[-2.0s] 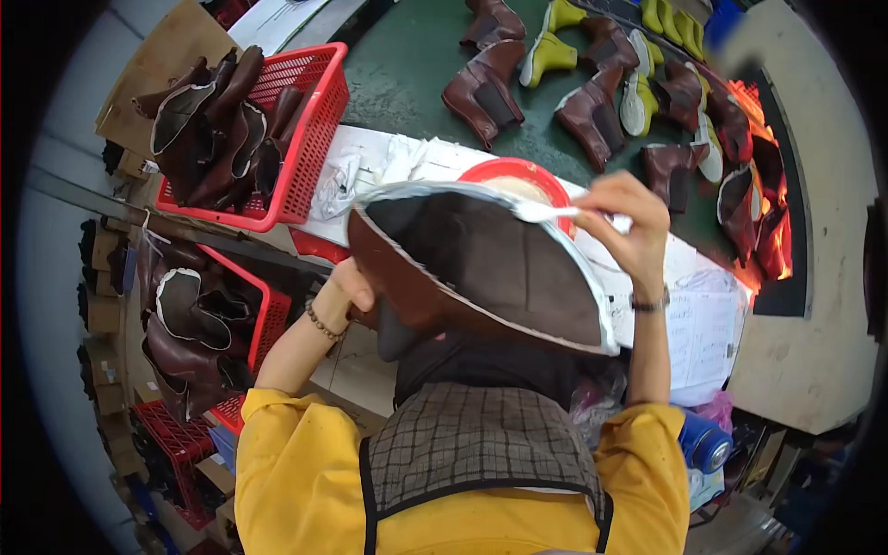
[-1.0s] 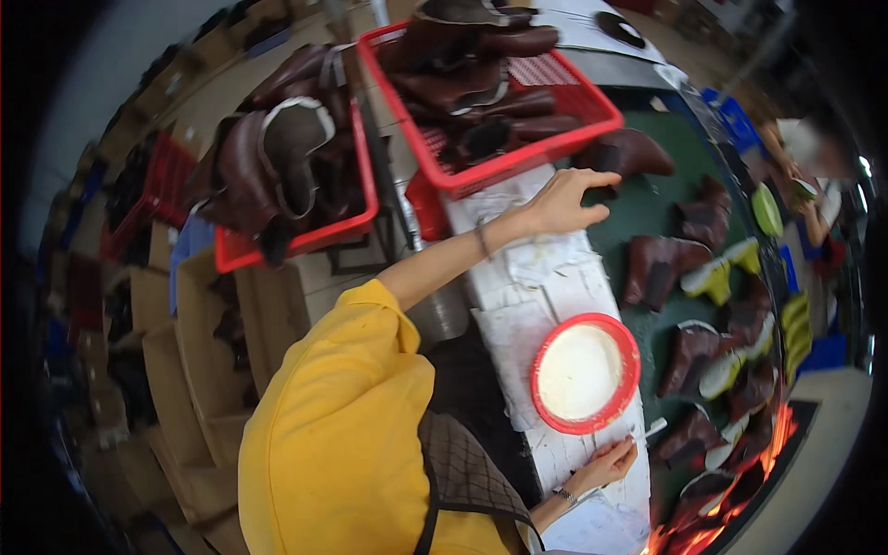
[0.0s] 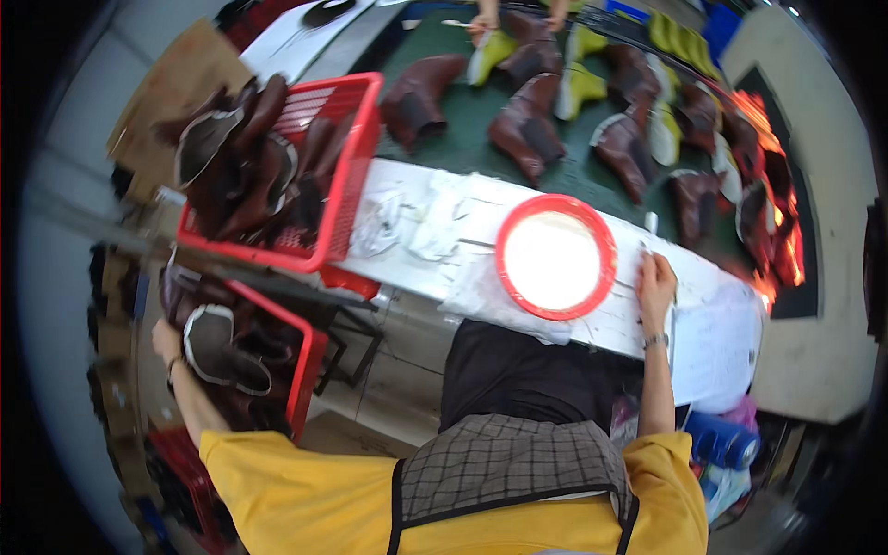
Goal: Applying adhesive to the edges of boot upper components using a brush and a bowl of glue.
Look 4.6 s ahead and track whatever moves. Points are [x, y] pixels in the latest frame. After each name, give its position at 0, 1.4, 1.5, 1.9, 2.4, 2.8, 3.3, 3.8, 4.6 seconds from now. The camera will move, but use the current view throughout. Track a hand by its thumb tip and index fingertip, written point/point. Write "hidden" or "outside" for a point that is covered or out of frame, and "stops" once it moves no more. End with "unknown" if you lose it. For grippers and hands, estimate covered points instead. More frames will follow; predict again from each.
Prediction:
white glue brush: [649, 239] [607, 247] [583, 243] [577, 252] [591, 260] [604, 254] [611, 228] [590, 272] [593, 249]
brown leather boot upper: [187, 298] [463, 255] [481, 285] [491, 247] [443, 216] [437, 206] [516, 242] [510, 198] [440, 232]
left hand: [169, 323]/[167, 324] [442, 231]/[446, 211] [464, 266]/[472, 247] [457, 229]/[456, 210] [441, 266]/[398, 184] [423, 258]/[397, 193] [464, 306]/[442, 261] [482, 262]/[422, 231] [378, 291]/[377, 259]
right hand: [646, 256]/[642, 258] [625, 261]/[625, 249] [608, 249]/[608, 235] [595, 265]/[599, 249] [609, 268]/[610, 262] [618, 267]/[619, 259] [622, 245]/[624, 234] [608, 286]/[616, 268] [613, 258]/[613, 253]

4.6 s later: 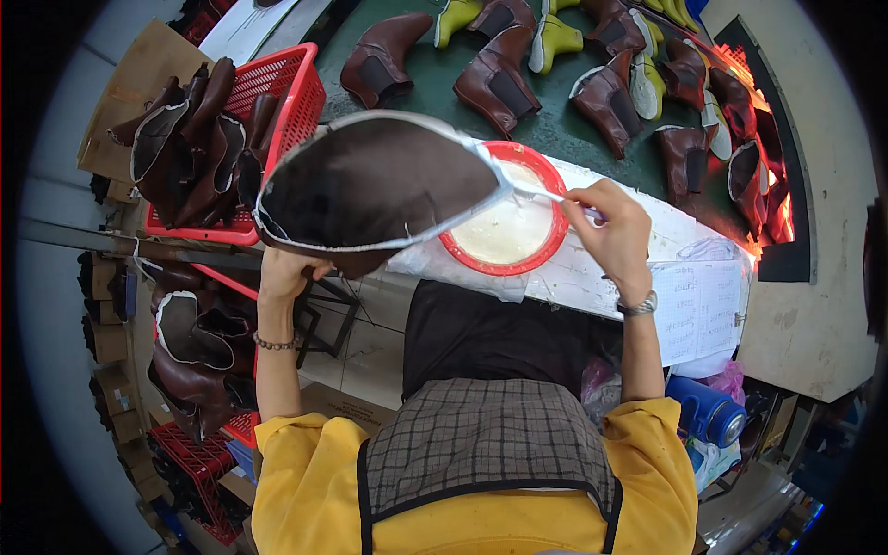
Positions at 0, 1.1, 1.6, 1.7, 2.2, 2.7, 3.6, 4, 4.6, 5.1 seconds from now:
white glue brush: [548, 196] [506, 182] [573, 208] [566, 211] [612, 185] [618, 195] [624, 178] [545, 201] [558, 217] [510, 183]
brown leather boot upper: [377, 191] [477, 275] [408, 210] [412, 205] outside [421, 11] stops
brown leather boot upper: [160, 153] [160, 153] [160, 153] [160, 153] [160, 153] [160, 153] [149, 125] [359, 122] [358, 186] [393, 248]
left hand: [321, 259]/[318, 227] [382, 274]/[404, 241] [324, 233]/[321, 191] [342, 238]/[320, 194] [374, 22]/[370, 2] [402, 15]/outside [141, 157]/[119, 138] [307, 201]/[320, 162] [362, 176]/[346, 142] [388, 233]/[390, 211]
right hand: [571, 205]/[572, 200] [538, 190]/[536, 172] [585, 220]/[589, 206] [578, 225]/[583, 213] [605, 203]/[601, 200] [606, 213]/[603, 209] [613, 196]/[608, 193] [563, 205]/[564, 202] [577, 226]/[580, 216] [540, 193]/[540, 175]

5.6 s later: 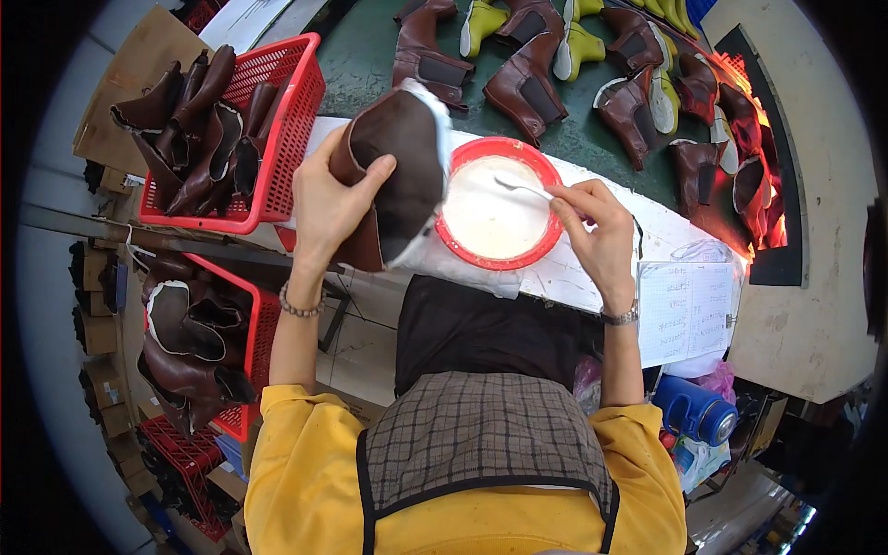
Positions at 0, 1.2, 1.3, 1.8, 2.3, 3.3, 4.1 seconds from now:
white glue brush: [530, 190] [536, 162] [531, 186] [502, 249] [535, 180] [455, 163] [599, 178]
brown leather boot upper: [391, 178] [429, 166] [423, 142] [425, 127] [376, 218] [451, 266] [348, 60]
left hand: [393, 162]/[367, 126] [408, 274]/[339, 180] [406, 247]/[330, 172] [398, 180]/[377, 170] [292, 298]/[317, 219] [330, 268]/[411, 218] [310, 107]/[346, 69]
right hand: [553, 210]/[551, 198] [561, 180]/[565, 161] [556, 201]/[562, 182] [525, 252]/[527, 233] [555, 191]/[554, 182] [502, 155]/[496, 138] [597, 193]/[586, 197]

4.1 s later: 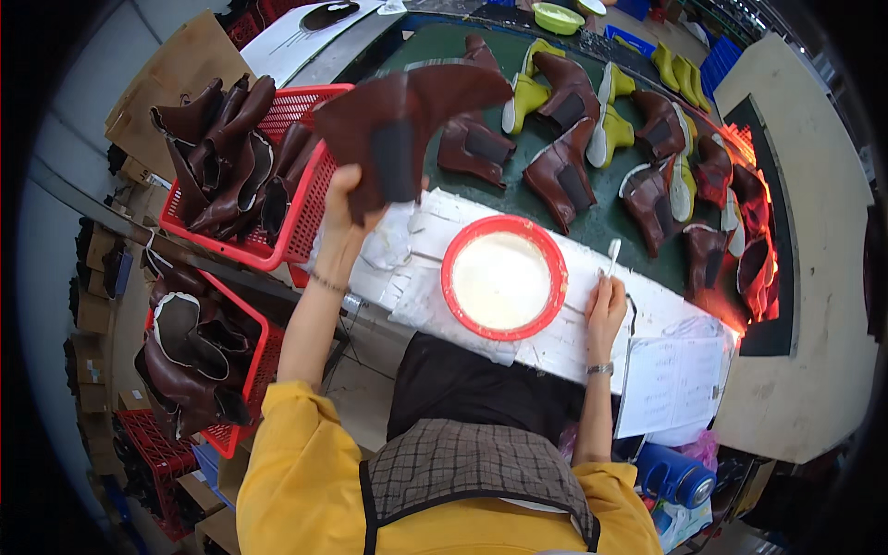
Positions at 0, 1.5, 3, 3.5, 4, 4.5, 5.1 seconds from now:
white glue brush: [612, 264] [614, 278] [620, 270] [547, 290] [559, 296] [516, 266] [533, 258]
brown leather boot upper: [479, 55] [491, 68] [510, 82] stops
brown leather boot upper: [395, 125] [397, 101] stops
brown leather boot upper: [183, 393] hidden [168, 402] [384, 202] [398, 253] [392, 317] [433, 240]
left hand: [355, 170]/[392, 133] [468, 58]/[466, 56] [149, 409]/[141, 400] [394, 249]/[413, 224] [415, 236]/[411, 170] [434, 286]/[429, 269] [427, 200]/[431, 178]
right hand: [608, 278]/[598, 281] [607, 292]/[600, 292] [623, 289]/[618, 283] [561, 297]/[564, 292] [573, 304]/[581, 293] [549, 272]/[549, 257] [513, 285]/[521, 264]

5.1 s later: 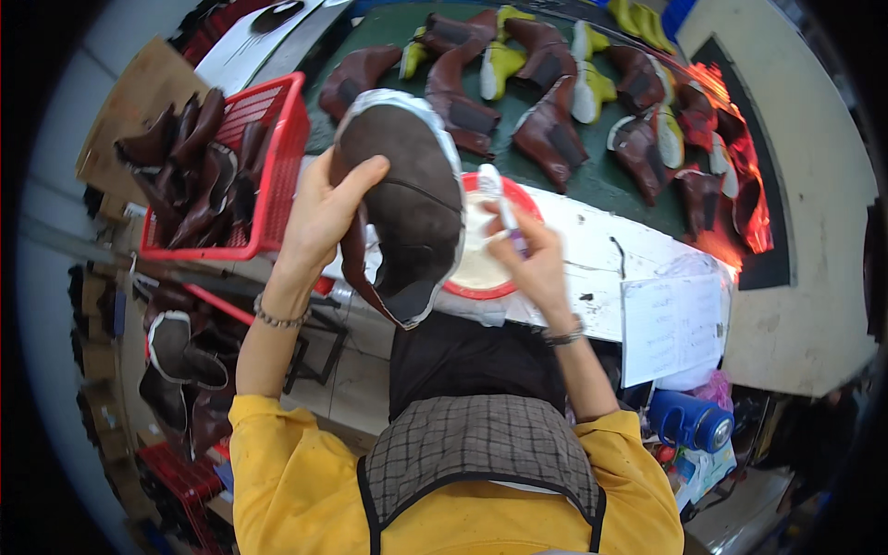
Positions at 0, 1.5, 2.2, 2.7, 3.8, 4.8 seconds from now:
white glue brush: [502, 208] [528, 204] [506, 252] [505, 254] [488, 205] [575, 202]
brown leather boot upper: [400, 205] [422, 205] [403, 173] [414, 161] [410, 279] [347, 198]
left hand: [383, 162]/[387, 143] [421, 311]/[339, 221] [395, 244]/[346, 213] [397, 231]/[357, 192] [310, 309]/[350, 242] [283, 254]/[313, 199]
right hand: [486, 238]/[492, 217] [546, 213]/[553, 198] [530, 260]/[538, 238] [518, 266]/[521, 252] [518, 211]/[520, 196] [573, 215]/[564, 216]

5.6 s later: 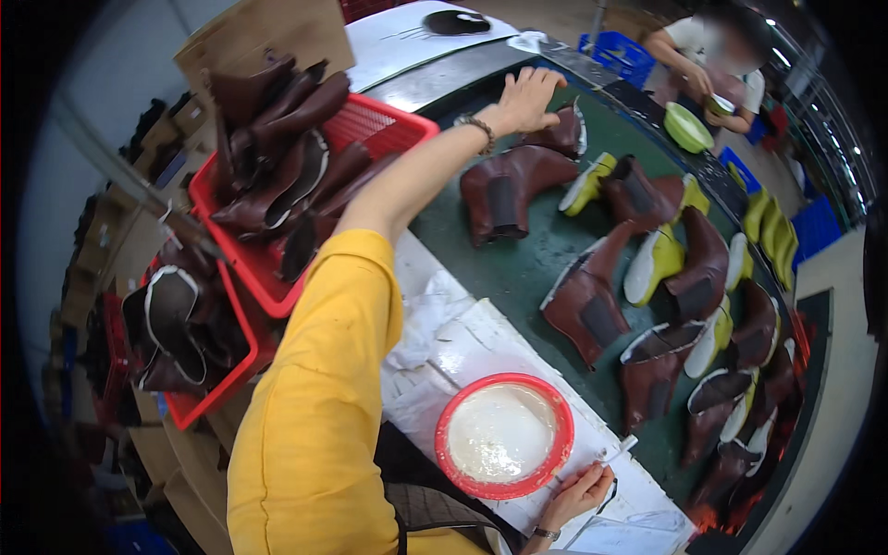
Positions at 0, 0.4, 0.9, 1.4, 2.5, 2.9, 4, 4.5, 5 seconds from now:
white glue brush: [615, 455] [617, 442] [625, 442] [620, 444] [520, 470] [510, 476] [546, 462] [527, 474] [469, 506]
brown leather boot upper: [247, 94] [224, 104] [217, 145] [351, 400] [386, 473] [414, 466] [420, 376] [457, 434] [447, 444]
left hand: [547, 115]/[554, 80] [256, 78]/[256, 69] [236, 108]/[235, 96] [368, 283]/[386, 289] [406, 462]/[424, 442] [433, 440]/[447, 419] [377, 415]/[372, 346] [408, 460]/[354, 415] [398, 434]/[374, 449]
right hand: [601, 465]/[596, 462] [604, 454]/[598, 451] [609, 449]/[599, 449] [606, 459]/[603, 448] [541, 486]/[552, 476] [520, 489]/[532, 484] [548, 479]/[557, 470] [538, 490]/[552, 486] [484, 517]/[495, 514]

